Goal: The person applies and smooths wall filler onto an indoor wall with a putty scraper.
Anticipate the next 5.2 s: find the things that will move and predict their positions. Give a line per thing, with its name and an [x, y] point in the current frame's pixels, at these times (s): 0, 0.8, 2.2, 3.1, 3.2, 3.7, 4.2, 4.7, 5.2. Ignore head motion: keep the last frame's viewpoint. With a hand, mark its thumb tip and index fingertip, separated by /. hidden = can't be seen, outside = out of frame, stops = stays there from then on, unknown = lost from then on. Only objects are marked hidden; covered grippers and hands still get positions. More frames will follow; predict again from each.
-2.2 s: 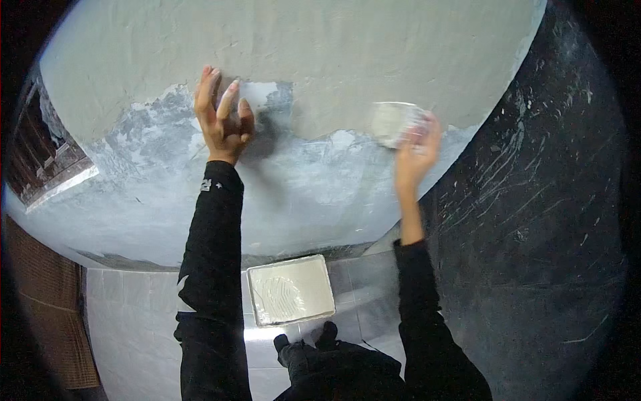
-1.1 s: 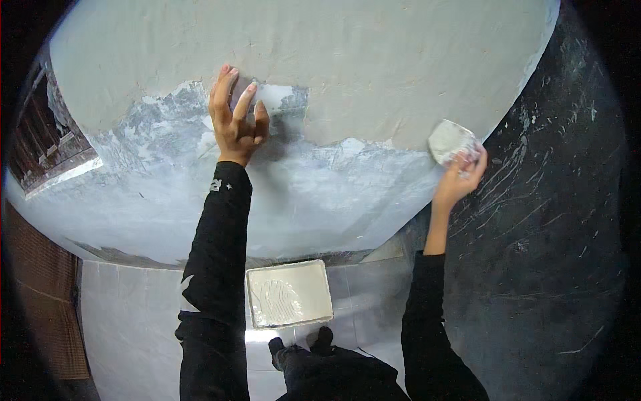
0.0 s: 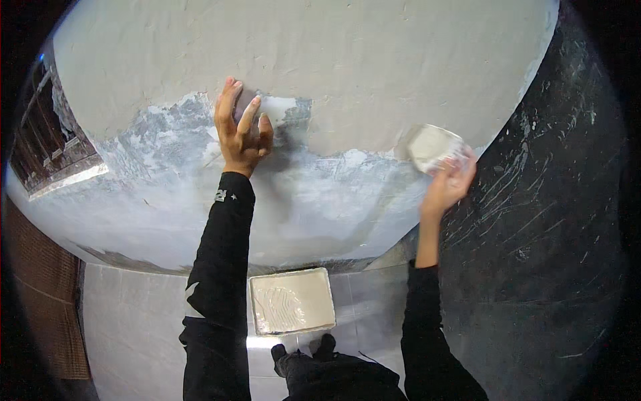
plastic putty scraper coated in filler: [438, 149] [398, 113] [338, 122] [384, 129] [341, 132] [348, 140] [373, 137] [419, 155] [335, 265]
left hand: [257, 112]/[256, 97] [257, 110]/[250, 96] [259, 115]/[256, 100] [261, 116]/[260, 100] [257, 115]/[252, 101] [255, 114]/[252, 91] [254, 114]/[247, 91] [264, 122]/[258, 100] [234, 276]/[227, 258]
right hand: [445, 156]/[460, 146] [412, 113]/[428, 96] [358, 120]/[372, 95] [396, 130]/[412, 109] [363, 131]/[377, 108] [360, 142]/[369, 119] [384, 139]/[396, 118] [431, 163]/[453, 145] [339, 270]/[357, 252]

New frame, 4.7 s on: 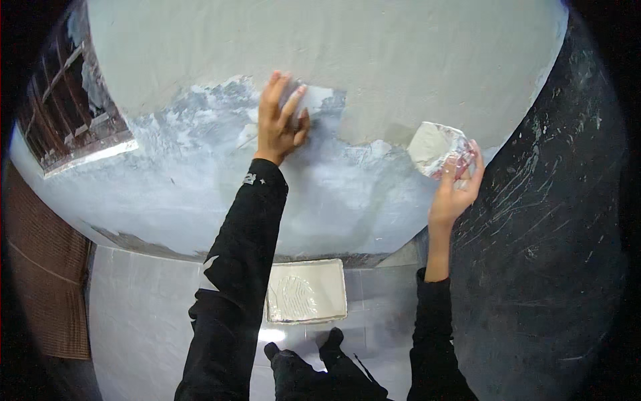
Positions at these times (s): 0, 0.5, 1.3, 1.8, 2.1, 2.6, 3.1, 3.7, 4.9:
plastic putty scraper coated in filler: [440, 150] [356, 249] [297, 290] [296, 262] [290, 274] [287, 310] [290, 308] [281, 304] [300, 211]
left hand: [300, 110]/[300, 88] [253, 257]/[249, 239] [263, 319]/[260, 313] [268, 316]/[266, 313] [267, 315]/[267, 313] [266, 314]/[268, 313] [264, 315]/[267, 313] [244, 305]/[239, 295] [258, 210]/[246, 198]
right hand: [450, 157]/[470, 143] [361, 253]/[379, 237] [301, 290]/[300, 281] [301, 264]/[299, 254] [297, 275]/[288, 270] [290, 307]/[285, 303] [287, 303]/[282, 298] [285, 298]/[286, 288] [315, 224]/[303, 213]

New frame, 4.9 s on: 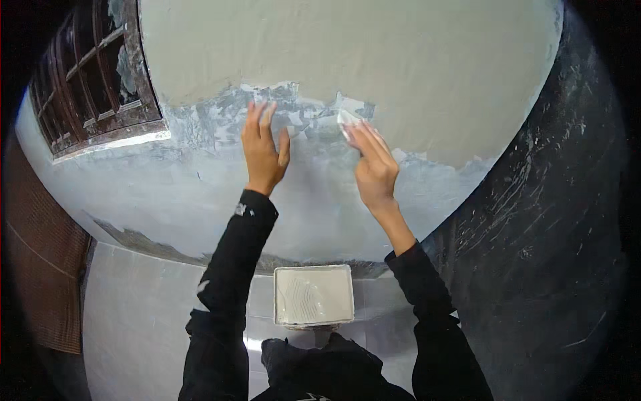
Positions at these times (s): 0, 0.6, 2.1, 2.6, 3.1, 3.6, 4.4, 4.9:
plastic putty scraper coated in filler: [350, 124] [350, 124] [368, 117] [386, 109] [361, 98] [389, 101] [382, 125] [393, 129]
left hand: [284, 130]/[276, 105] [283, 113]/[287, 101] [292, 92]/[290, 74] [292, 93]/[292, 76] [290, 92]/[288, 76] [294, 93]/[292, 76] [289, 94]/[287, 77] [289, 95]/[288, 79]
right hand: [365, 147]/[356, 124] [340, 147]/[329, 135] [378, 118]/[394, 103] [391, 107]/[408, 93] [379, 99]/[396, 85] [398, 100]/[415, 87] [389, 128]/[403, 115] [402, 131]/[419, 119]

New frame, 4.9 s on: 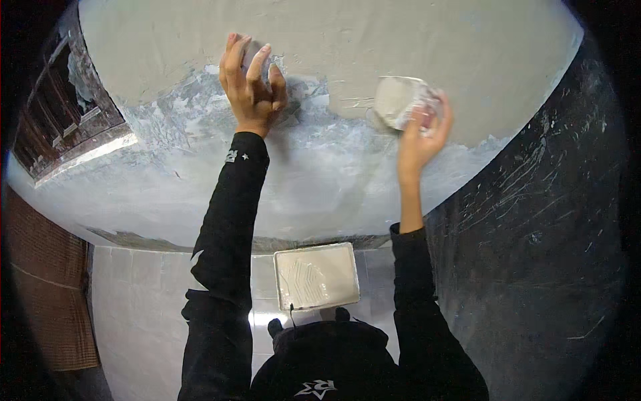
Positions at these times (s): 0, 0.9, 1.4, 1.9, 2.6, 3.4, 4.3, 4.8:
plastic putty scraper coated in filler: [406, 103] [402, 101] [429, 107] [444, 109] [361, 111] [405, 114] [440, 104] [428, 95]
left hand: [273, 66]/[269, 47] [271, 70]/[268, 53] [277, 66]/[270, 52] [274, 64]/[270, 49] [271, 68]/[267, 54] [269, 64]/[265, 50] [272, 65]/[257, 36] [267, 66]/[251, 38]
right hand: [417, 105]/[438, 93] [406, 102]/[422, 88] [431, 108]/[448, 97] [448, 113]/[467, 104] [380, 112]/[391, 93] [415, 117]/[429, 106] [449, 111]/[471, 104] [439, 98]/[459, 88]

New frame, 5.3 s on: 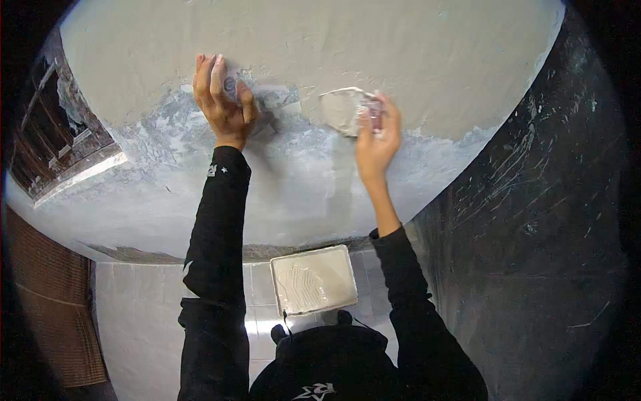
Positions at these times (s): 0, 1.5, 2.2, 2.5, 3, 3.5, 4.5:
plastic putty scraper coated in filler: [352, 111] [436, 104] [430, 105] [347, 111] [342, 112] [429, 106] [397, 171]
left hand: [240, 81]/[222, 58] [247, 78]/[231, 55] [243, 75]/[228, 54] [241, 78]/[225, 60] [239, 79]/[223, 62] [245, 77]/[230, 59] [254, 108]/[241, 82]
right hand: [358, 113]/[370, 96] [443, 109]/[464, 102] [436, 112]/[462, 104] [356, 112]/[372, 94] [358, 113]/[372, 93] [436, 114]/[460, 104] [406, 178]/[430, 161]

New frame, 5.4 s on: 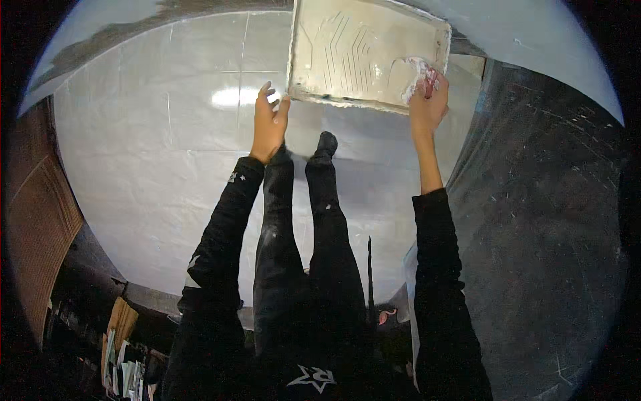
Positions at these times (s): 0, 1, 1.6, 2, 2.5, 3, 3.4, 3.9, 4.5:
plastic putty scraper coated in filler: [413, 80] [367, 75] [355, 91] [352, 88] [393, 88] [459, 90] [480, 70] [591, 85] hidden
left hand: [287, 99]/[267, 83] [313, 97]/[295, 95] [321, 104]/[311, 99] [314, 104]/[301, 98] [287, 115]/[279, 97] [316, 97]/[311, 53] [399, 36]/outside unknown
right hand: [418, 84]/[428, 73] [372, 80]/[369, 65] [361, 89]/[351, 78] [352, 82]/[342, 73] [404, 88]/[401, 66] [475, 107]/[483, 79] [498, 94]/[503, 60] [595, 113]/[593, 83] unknown

